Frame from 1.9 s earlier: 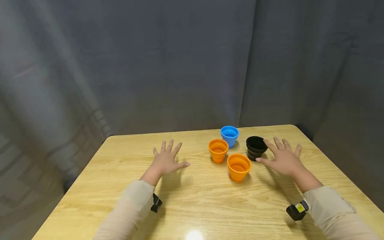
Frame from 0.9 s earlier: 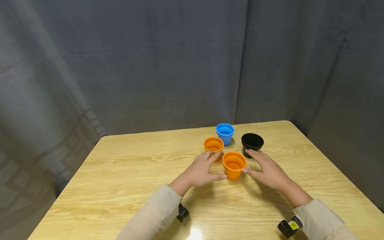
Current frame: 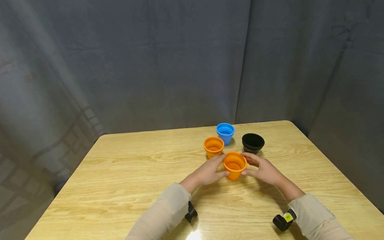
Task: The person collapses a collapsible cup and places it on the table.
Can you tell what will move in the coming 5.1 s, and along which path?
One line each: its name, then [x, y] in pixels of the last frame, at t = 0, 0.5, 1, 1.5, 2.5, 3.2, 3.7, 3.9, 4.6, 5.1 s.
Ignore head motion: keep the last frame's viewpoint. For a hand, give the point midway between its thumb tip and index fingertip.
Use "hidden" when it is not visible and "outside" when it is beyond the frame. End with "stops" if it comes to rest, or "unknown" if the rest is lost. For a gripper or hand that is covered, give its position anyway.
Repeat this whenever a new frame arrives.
orange collapsible cup: [235, 165] [234, 166] [231, 167] [225, 170] [213, 186] [208, 190] [208, 187] [207, 183] [202, 175] [202, 175]
left hand: [231, 164] [230, 165] [228, 166] [221, 168] [207, 178] [204, 180] [204, 179] [203, 176] [200, 168] [200, 172]
right hand: [244, 163] [244, 164] [242, 164] [236, 164] [223, 179] [221, 184] [219, 183] [218, 180] [212, 178] [210, 175]

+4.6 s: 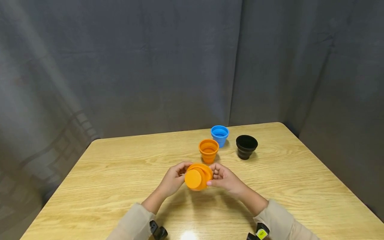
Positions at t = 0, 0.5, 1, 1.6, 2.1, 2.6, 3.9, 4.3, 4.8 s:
left hand: [195, 170] [196, 174] [197, 171] [196, 172] [195, 173] [194, 177] [195, 181] [194, 181] [193, 174]

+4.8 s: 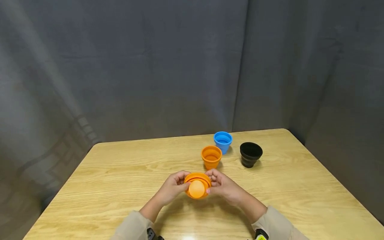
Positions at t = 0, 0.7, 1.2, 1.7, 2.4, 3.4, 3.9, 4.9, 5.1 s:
orange collapsible cup: [197, 186] [196, 186] [196, 185] [194, 185] [195, 185] [192, 182] [192, 180] [188, 175] [188, 175]
left hand: [195, 183] [193, 185] [192, 183] [191, 184] [191, 185] [188, 185] [188, 181] [188, 175] [190, 177]
right hand: [206, 187] [204, 184] [205, 184] [205, 184] [206, 183] [202, 182] [200, 177] [196, 174] [196, 174]

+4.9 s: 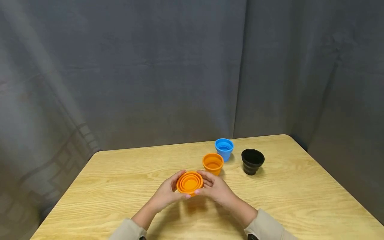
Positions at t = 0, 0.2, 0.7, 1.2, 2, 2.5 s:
orange collapsible cup: [190, 183] [190, 183] [185, 183] [174, 180] [162, 184] [155, 186]
left hand: [190, 183] [191, 184] [188, 185] [176, 181] [163, 187] [155, 189]
right hand: [198, 182] [198, 182] [203, 182] [223, 171] [260, 155] [266, 149]

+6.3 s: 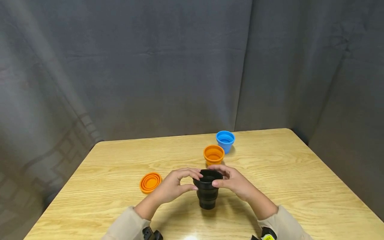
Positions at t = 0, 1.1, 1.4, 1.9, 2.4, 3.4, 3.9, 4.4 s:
black collapsible cup: [208, 189] [205, 193] [204, 197] [204, 190] [202, 179] [203, 180] [205, 182] [204, 184]
left hand: [202, 186] [200, 185] [199, 189] [199, 185] [198, 175] [201, 176] [200, 180] [198, 182]
right hand: [213, 176] [217, 187] [217, 191] [216, 187] [213, 180] [214, 181] [217, 183] [217, 184]

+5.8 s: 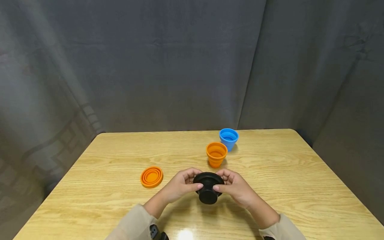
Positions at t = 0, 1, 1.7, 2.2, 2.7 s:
black collapsible cup: [208, 187] [205, 181] stops
left hand: [206, 183] [203, 177] [200, 174] [200, 178] [201, 179]
right hand: [216, 185] [213, 179] [211, 179] [212, 178] [213, 181]

